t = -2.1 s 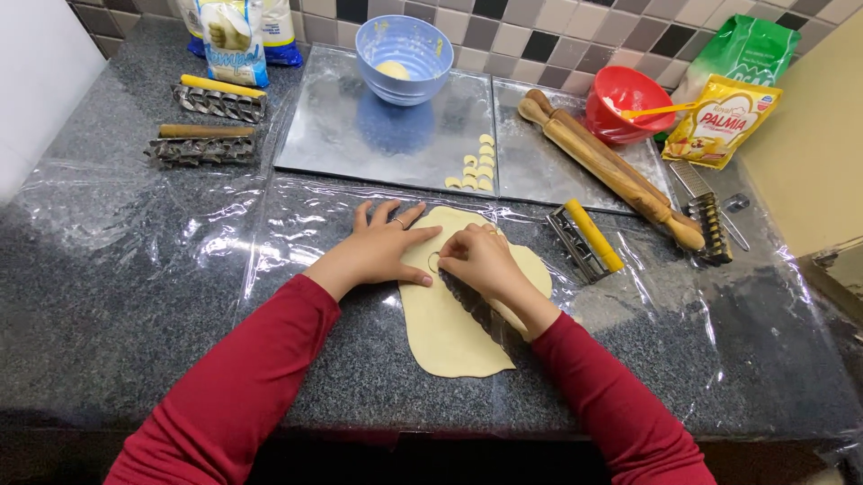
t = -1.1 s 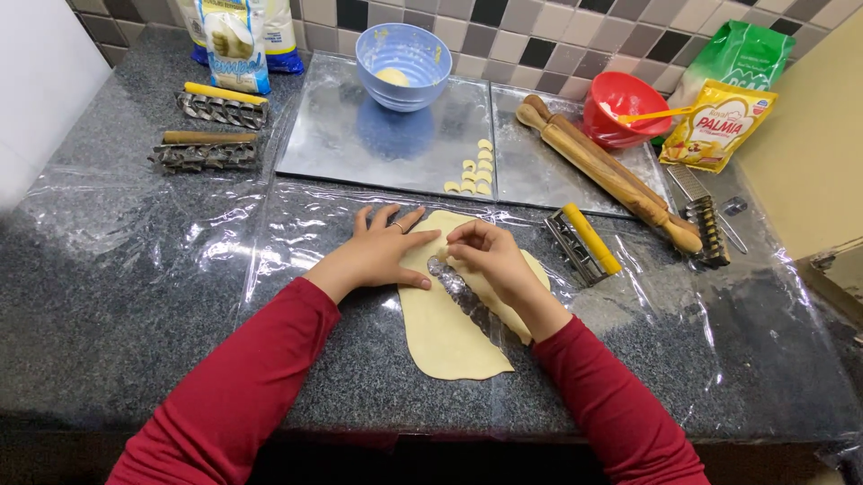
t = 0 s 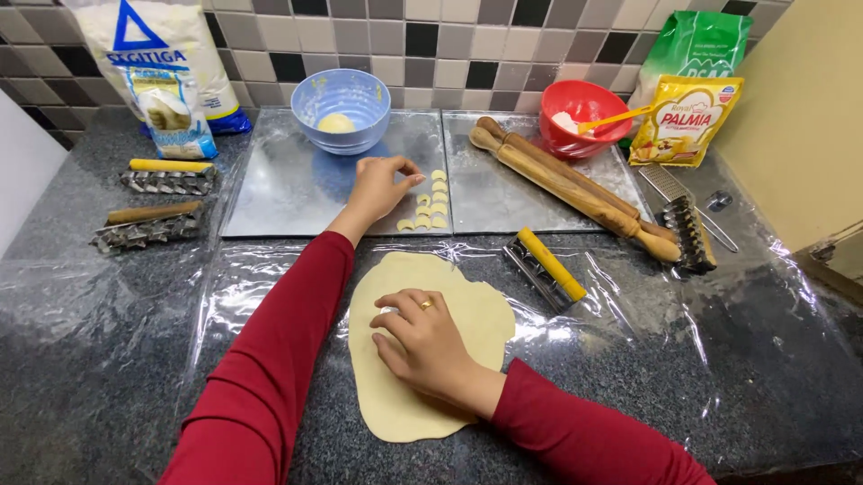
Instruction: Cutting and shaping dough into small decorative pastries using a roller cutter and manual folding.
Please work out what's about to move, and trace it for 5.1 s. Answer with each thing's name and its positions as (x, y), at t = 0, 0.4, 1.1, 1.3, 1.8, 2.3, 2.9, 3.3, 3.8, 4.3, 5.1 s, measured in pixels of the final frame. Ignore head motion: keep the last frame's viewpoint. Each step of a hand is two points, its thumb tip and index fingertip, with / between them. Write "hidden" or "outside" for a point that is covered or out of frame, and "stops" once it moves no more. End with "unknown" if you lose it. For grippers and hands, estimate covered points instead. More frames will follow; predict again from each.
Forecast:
yellow-handled metal crescent cutter: (545, 268) (545, 268) (545, 268) (545, 268) (545, 268) (545, 268) (545, 268) (545, 268) (527, 250) (449, 271) (392, 313)
left hand: (420, 179)/(418, 177) (427, 180)/(430, 186) (425, 181)/(427, 185) (421, 178)/(423, 185) (423, 181)/(425, 186) (424, 181)/(422, 185) (418, 175)/(419, 171) (410, 222)/(413, 209) (366, 301)/(371, 272) (372, 320)/(376, 281) (374, 321)/(373, 277)
right hand: (379, 335)/(375, 326) (369, 340)/(369, 335) (368, 343)/(370, 338) (369, 345)/(370, 338) (370, 346)/(371, 339) (369, 347)/(370, 339) (368, 347)/(370, 338) (384, 326)/(387, 321) (516, 264)/(537, 233) (459, 284)/(453, 249) (398, 316)/(392, 283)

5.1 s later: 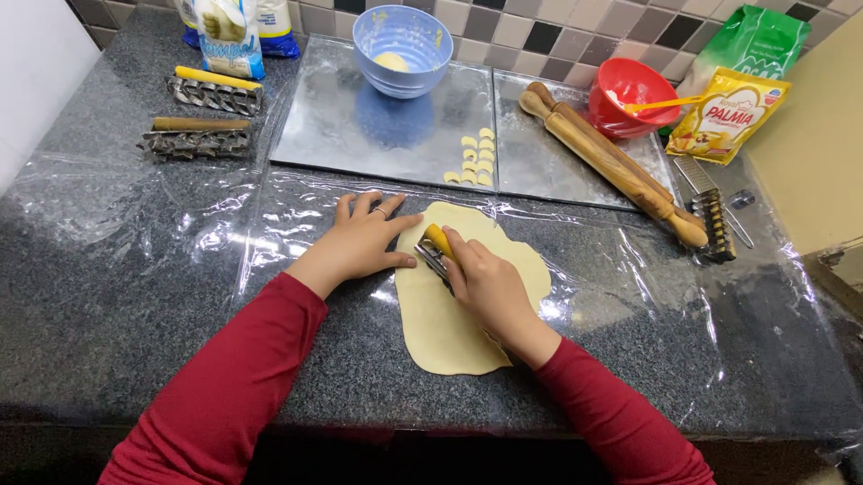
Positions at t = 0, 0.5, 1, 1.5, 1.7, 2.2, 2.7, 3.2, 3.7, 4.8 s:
yellow-handled metal crescent cutter: (444, 256) (442, 255) (440, 254) (564, 220) (571, 232) stops
right hand: (447, 261)/(444, 228) (445, 261)/(443, 228) (445, 261)/(442, 229) (566, 222)/(574, 206) (538, 219)/(553, 192) (440, 254)/(436, 246) (430, 254)/(434, 249) (429, 252)/(433, 249) (429, 253)/(431, 250) (427, 252)/(425, 243)

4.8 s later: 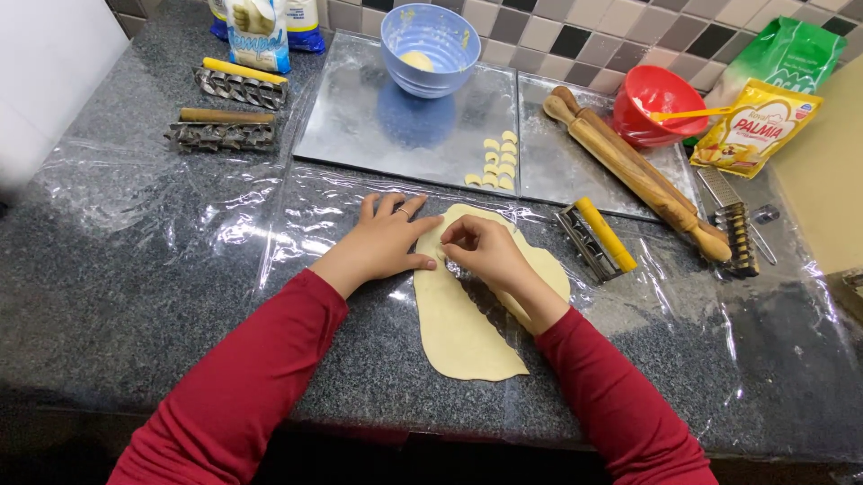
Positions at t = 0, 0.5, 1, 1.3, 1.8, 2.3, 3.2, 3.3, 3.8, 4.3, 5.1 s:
yellow-handled metal crescent cutter: (597, 238) (597, 238) (597, 238) (597, 238) (597, 238) (597, 238) (597, 238) (597, 238) (597, 238) (597, 238) (581, 189)
small dough crescent: (441, 251) (442, 242) (451, 247) (448, 233) (451, 238) (453, 240) (488, 133) (486, 132) (487, 132) (494, 129) (494, 129)
left hand: (436, 267)/(437, 222) (436, 267)/(438, 223) (440, 267)/(441, 226) (459, 248)/(454, 224) (449, 233)/(452, 231) (448, 234)/(452, 233) (443, 229)/(446, 209) (443, 229)/(447, 210) (440, 229)/(444, 211) (433, 229)/(440, 208) (424, 237)/(434, 215)
right hand: (448, 251)/(445, 242) (445, 251)/(440, 236) (451, 241)/(450, 227) (470, 235)/(459, 217) (451, 244)/(451, 233) (459, 235)/(454, 239) (488, 125)/(489, 123) (487, 123)/(487, 123) (494, 129)/(493, 127) (527, 144)/(523, 139) (571, 199)/(592, 182)

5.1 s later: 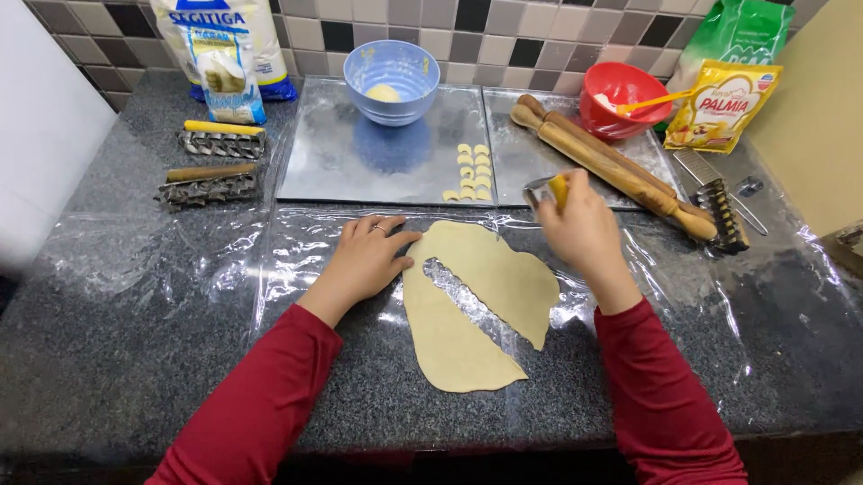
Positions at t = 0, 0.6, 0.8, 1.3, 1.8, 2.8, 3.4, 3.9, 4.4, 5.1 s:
yellow-handled metal crescent cutter: (552, 194) (447, 253) (439, 254) (433, 258) (430, 259) (570, 226) stops
right hand: (544, 204)/(562, 185) (458, 265)/(452, 235) (445, 259)/(442, 233) (436, 265)/(436, 239) (433, 266)/(434, 240) (476, 229)/(475, 216) (429, 258)/(430, 254) (424, 260)/(429, 256) (422, 258)/(431, 256) (427, 257)/(420, 250)

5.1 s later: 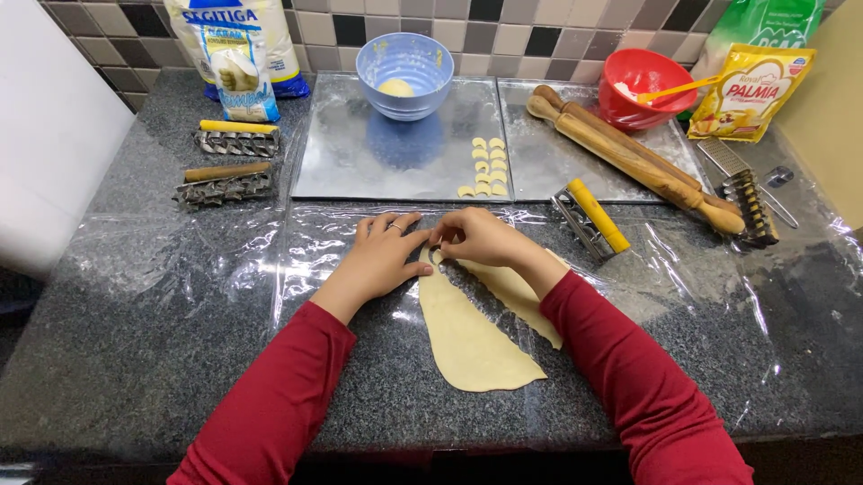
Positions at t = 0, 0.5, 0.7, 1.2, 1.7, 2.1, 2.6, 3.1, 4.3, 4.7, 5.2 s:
small dough crescent: (436, 255) (442, 247) (441, 249) (442, 251) (438, 254) (436, 251) (435, 247) (434, 255) (437, 228) (438, 230) (435, 217)
left hand: (430, 269)/(429, 237) (441, 257)/(433, 254) (438, 258)/(433, 255) (438, 256)/(434, 254) (433, 244)/(431, 256) (436, 224)/(435, 250) (437, 225)/(426, 246) (426, 224)/(421, 230) (427, 225)/(435, 226) (432, 223)/(439, 229) (427, 211)/(439, 216)
right hand: (443, 253)/(436, 246) (446, 245)/(442, 241) (447, 255)/(448, 250) (447, 253)/(448, 252) (443, 255)/(442, 255) (438, 241)/(441, 247) (438, 255)/(432, 238) (450, 232)/(447, 226) (445, 230)/(440, 227) (442, 228)/(440, 225) (440, 215)/(437, 206)

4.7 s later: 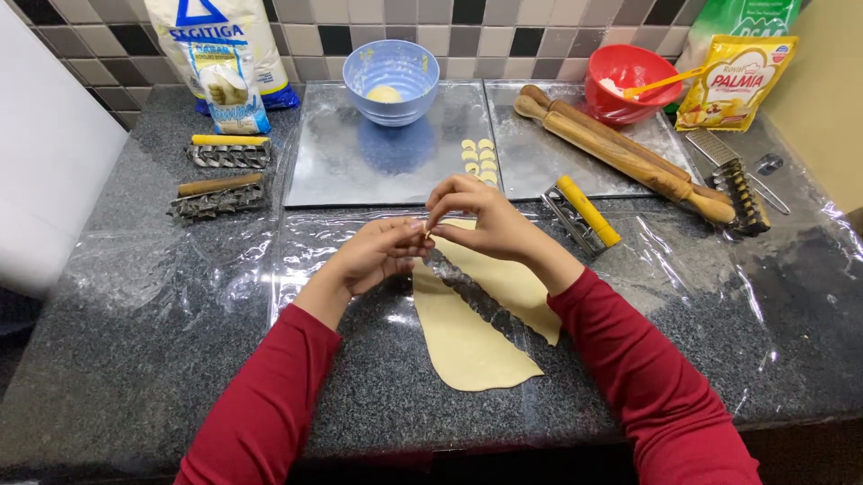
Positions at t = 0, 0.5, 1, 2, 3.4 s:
yellow-handled metal crescent cutter: (580, 217) (580, 217) (580, 217) (580, 217) (602, 263)
small dough crescent: (427, 232) (425, 219) (464, 129) (464, 135) (472, 137)
left hand: (422, 225)/(430, 230) (417, 213)/(429, 218) (424, 228)/(432, 220) (431, 235)/(433, 225) (443, 274)/(448, 241)
right hand: (432, 230)/(429, 227) (431, 217)/(427, 208) (467, 126)/(469, 129) (467, 132)/(469, 133) (603, 246)/(605, 223)

